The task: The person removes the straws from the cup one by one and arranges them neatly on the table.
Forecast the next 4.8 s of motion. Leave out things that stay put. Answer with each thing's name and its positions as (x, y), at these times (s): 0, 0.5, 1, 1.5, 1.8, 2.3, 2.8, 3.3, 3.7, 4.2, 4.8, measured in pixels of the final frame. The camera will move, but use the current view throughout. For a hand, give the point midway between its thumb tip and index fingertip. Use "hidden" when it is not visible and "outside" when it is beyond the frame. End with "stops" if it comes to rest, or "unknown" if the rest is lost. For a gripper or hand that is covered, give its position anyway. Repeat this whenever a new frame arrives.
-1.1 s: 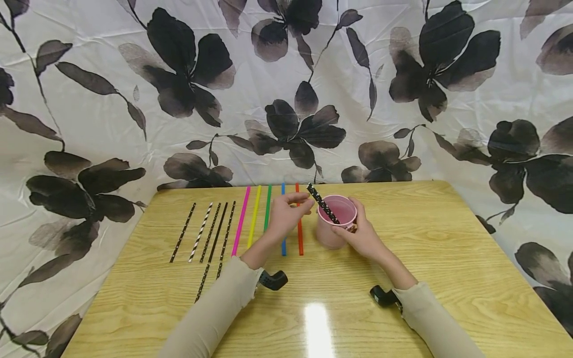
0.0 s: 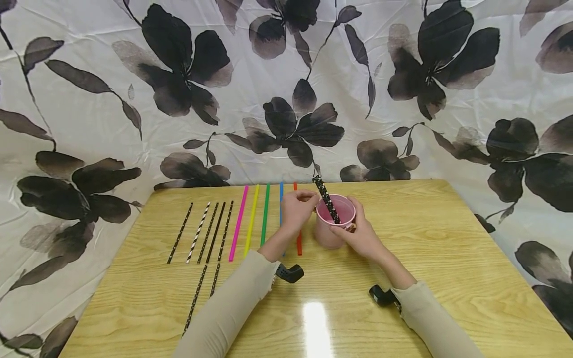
black straw with small white pattern: (327, 200) (326, 200) (271, 164) (216, 207) (186, 241) (155, 289) (153, 305) (164, 309) (172, 309) (174, 312) (176, 314)
left hand: (310, 195) (310, 190) (252, 150) (210, 178) (187, 212) (163, 255) (164, 274) (174, 280) (181, 281) (183, 281) (186, 279)

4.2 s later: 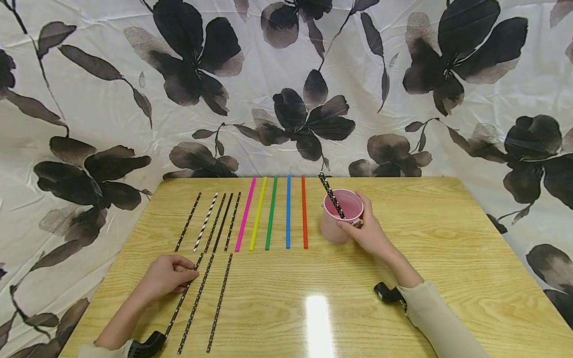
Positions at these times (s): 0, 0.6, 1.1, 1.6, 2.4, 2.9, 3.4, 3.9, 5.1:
black straw with small white pattern: (333, 196) (333, 196) (333, 196) (333, 196) (333, 196) (333, 196) (332, 196) (325, 189) (202, 190)
left hand: (191, 269) (193, 268) (192, 268) (196, 233) (285, 194) (311, 192) (320, 189) (309, 175) (192, 172)

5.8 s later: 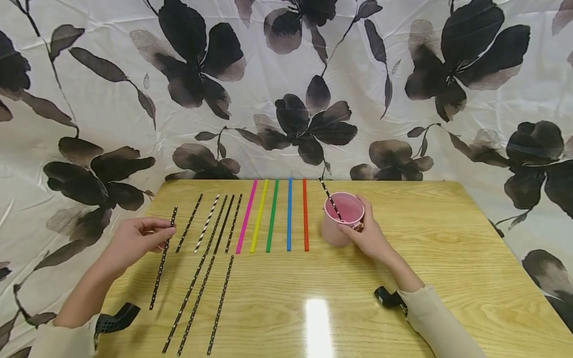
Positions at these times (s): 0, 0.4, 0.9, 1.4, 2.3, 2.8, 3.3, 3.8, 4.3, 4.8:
black straw with small white pattern: (163, 259) (164, 283) (167, 296) (168, 306) (173, 305) stops
left hand: (169, 227) (172, 250) (177, 263) (182, 272) (185, 273) (185, 272) (185, 272) (194, 239) (252, 205) (295, 197)

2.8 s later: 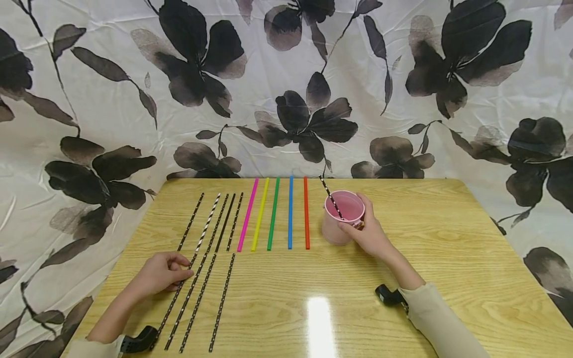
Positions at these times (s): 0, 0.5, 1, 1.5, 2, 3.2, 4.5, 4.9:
black straw with large white dots: (331, 198) (331, 198) (331, 198) (331, 198) (331, 198) (332, 198) (236, 179) (193, 225)
left hand: (186, 267) (186, 266) (195, 234) (252, 201) (294, 194) (322, 189) (232, 155) (196, 198)

